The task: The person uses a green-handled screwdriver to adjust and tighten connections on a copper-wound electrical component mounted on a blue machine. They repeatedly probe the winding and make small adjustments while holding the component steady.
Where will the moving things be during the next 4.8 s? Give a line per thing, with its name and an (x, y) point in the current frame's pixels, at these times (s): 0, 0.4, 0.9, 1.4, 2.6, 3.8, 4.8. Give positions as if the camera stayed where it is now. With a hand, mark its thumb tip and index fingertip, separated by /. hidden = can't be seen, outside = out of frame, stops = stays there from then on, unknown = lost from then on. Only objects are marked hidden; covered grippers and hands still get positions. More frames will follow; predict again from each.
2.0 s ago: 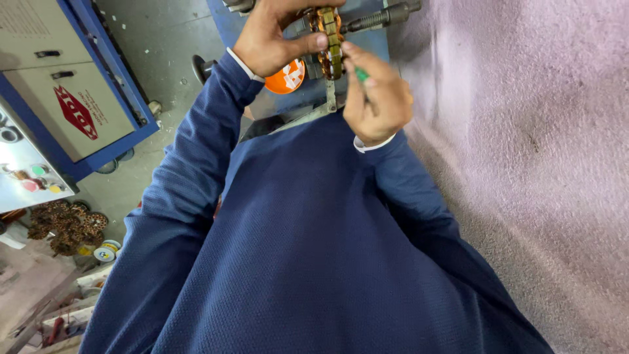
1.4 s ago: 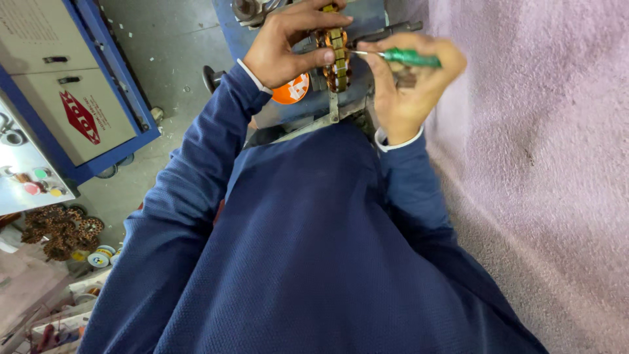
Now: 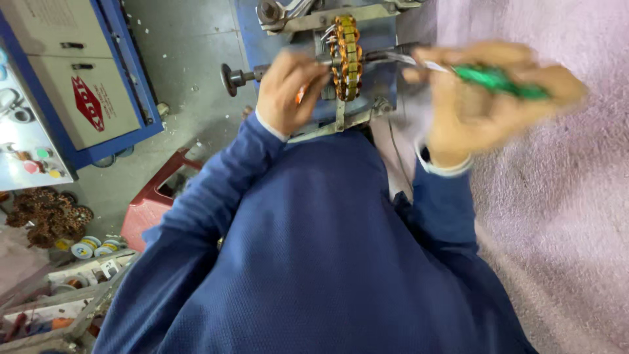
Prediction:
green-handled screwdriver: (474, 76) outside (366, 148) (380, 126) (386, 79) (399, 41) (398, 51)
small white insulation piece: hidden hidden (314, 109) (348, 112) (360, 55) (359, 56) (356, 60)
left hand: (323, 82)/(321, 66) (298, 92)/(300, 87) (311, 112)/(305, 106) (342, 115)/(342, 107) (344, 69)/(358, 37) (342, 71)/(359, 31) (341, 71)/(355, 28)
right hand: (421, 56)/(477, 54) outside (342, 138)/(339, 123) (355, 110)/(359, 105) (366, 63)/(371, 54) (365, 56)/(367, 46) (360, 62)/(365, 51)

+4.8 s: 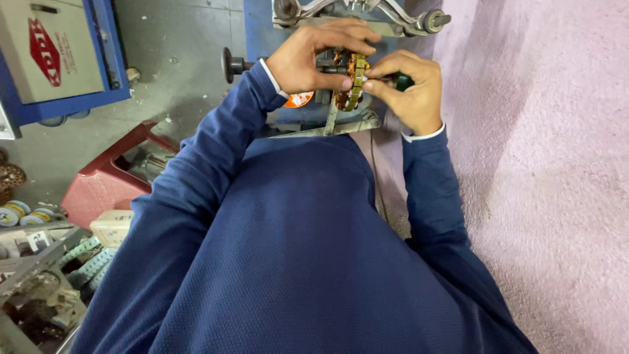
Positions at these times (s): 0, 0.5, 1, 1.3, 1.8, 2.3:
green-handled screwdriver: (402, 82) (414, 71) (418, 80) (418, 87) (400, 78) (391, 77)
right hand: (365, 83)/(372, 74) (393, 75)/(406, 47) (434, 68)/(444, 68) (431, 77)/(445, 79) (371, 77)/(374, 70) (360, 81)/(372, 66)

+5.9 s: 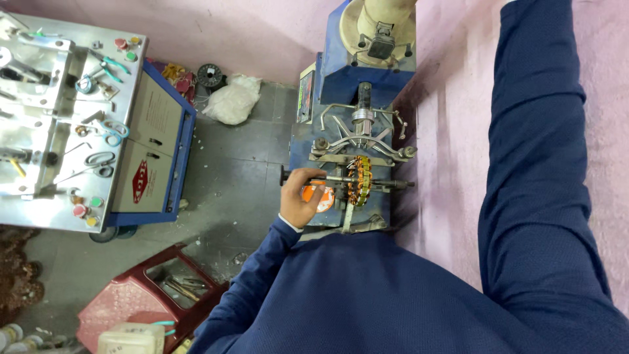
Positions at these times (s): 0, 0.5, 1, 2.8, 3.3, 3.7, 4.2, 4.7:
green-handled screwdriver: hidden hidden hidden hidden hidden hidden (434, 219) (381, 241)

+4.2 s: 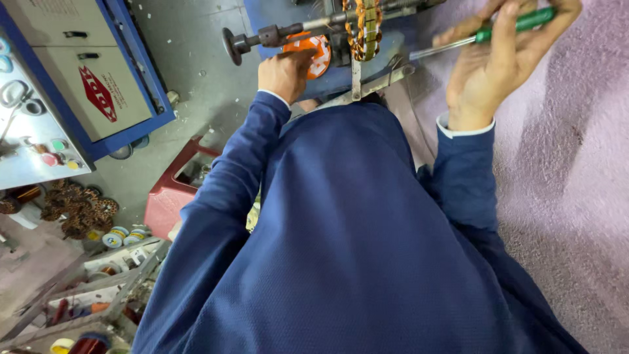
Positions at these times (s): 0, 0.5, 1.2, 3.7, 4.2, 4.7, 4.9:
green-handled screwdriver: (488, 33) (401, 98) (401, 87) (413, 8) outside outside outside
small white insulation piece: hidden (330, 83) (366, 79) (371, 32) (370, 29) hidden hidden
left hand: (309, 62)/(313, 55) (329, 82)/(331, 79) (356, 80)/(357, 68) unknown
right hand: (509, 6)/outside (373, 95)/(376, 78) (375, 77)/(378, 70) (378, 26)/(380, 16) (372, 28)/(380, 18) outside outside

